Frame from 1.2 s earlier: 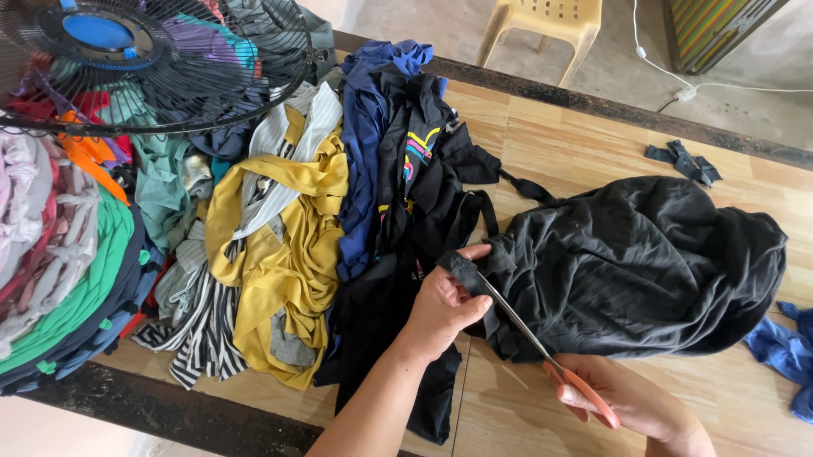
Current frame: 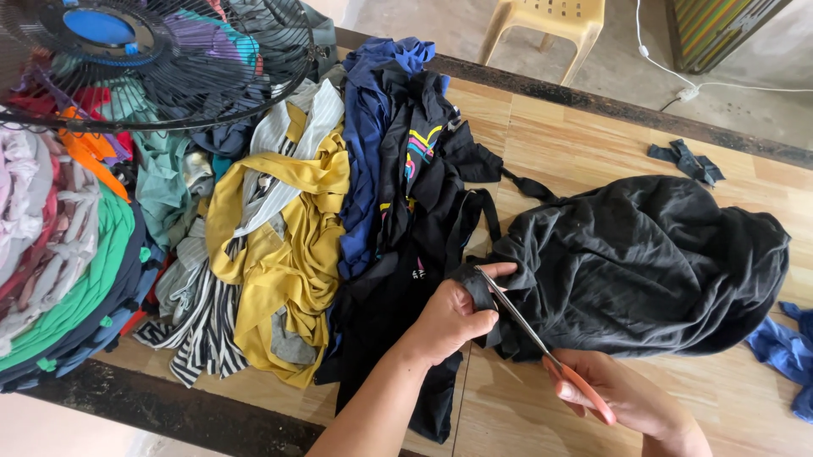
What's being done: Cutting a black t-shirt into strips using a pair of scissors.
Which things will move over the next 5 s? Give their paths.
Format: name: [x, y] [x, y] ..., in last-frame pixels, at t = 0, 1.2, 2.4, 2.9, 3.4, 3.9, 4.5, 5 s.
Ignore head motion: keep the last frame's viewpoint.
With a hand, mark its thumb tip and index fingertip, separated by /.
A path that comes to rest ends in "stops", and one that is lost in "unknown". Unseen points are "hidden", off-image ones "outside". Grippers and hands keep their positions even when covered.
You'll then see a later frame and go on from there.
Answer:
orange-handled scissors: [554, 362] [583, 298] [594, 301] [594, 301] [589, 301] [610, 323] [610, 323] [593, 315]
black t-shirt: [635, 269] [636, 260] [636, 260] [636, 260] [650, 264] [685, 282] stops
long black fabric strip: [478, 289] [426, 265] [680, 356] outside outside outside [797, 423] [393, 177]
left hand: [496, 321]/[512, 271] [441, 262]/[445, 233] [455, 271]/[442, 291] [461, 282]/[452, 271] [521, 314]/[529, 302] [483, 295]/[465, 233] [569, 396]/[562, 286] [407, 157]/[405, 146]
right hand: [556, 388]/[560, 394] [566, 322]/[580, 336] [758, 394]/[763, 367] outside [577, 332]/[601, 317] [716, 328]/[750, 327] [653, 405]/[664, 393] [609, 341]/[626, 326]

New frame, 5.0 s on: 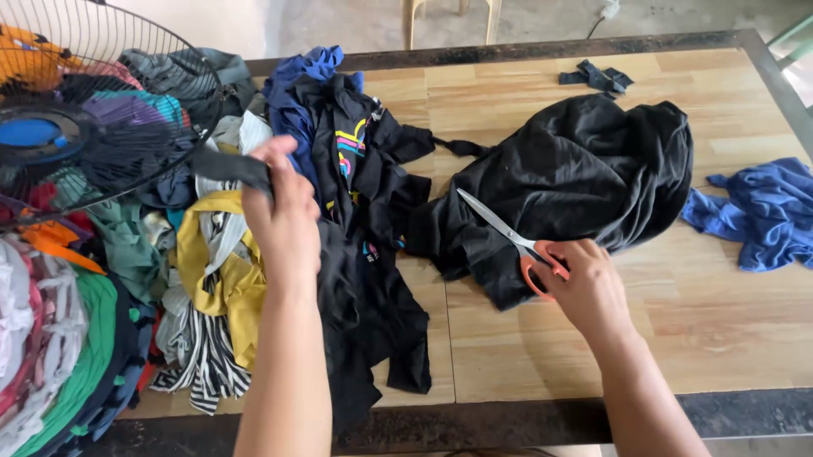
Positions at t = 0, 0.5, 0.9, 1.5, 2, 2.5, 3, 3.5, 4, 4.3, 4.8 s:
orange-handled scissors: [521, 244] [579, 231] [668, 227] [560, 187] [695, 221] [625, 208] [668, 205] [665, 204] [670, 201] [677, 203] [674, 195]
black t-shirt: [572, 188] [562, 189] [550, 172] [531, 160] [551, 212] [548, 215] [549, 206] [549, 205] [549, 205] [562, 204] [511, 172]
long black fabric strip: [248, 175] [337, 195] stops
left hand: [301, 158]/[301, 150] [470, 275]/[481, 231] [442, 127]/[444, 119] [482, 201]/[464, 176] [440, 165]/[451, 180] [414, 154]/[413, 154] [402, 185]/[398, 158] [376, 187]/[368, 164] [412, 188]/[400, 167] [503, 178]/[497, 173] [435, 134]/[413, 95]
right hand: [540, 262]/[550, 245] [579, 266]/[582, 255] [629, 253]/[636, 256] [547, 214]/[572, 211] [680, 241]/[691, 245] [604, 230]/[627, 232] [658, 238]/[679, 239] [655, 237]/[679, 236] [654, 235]/[680, 233] [655, 229]/[682, 237] [645, 222]/[677, 229]

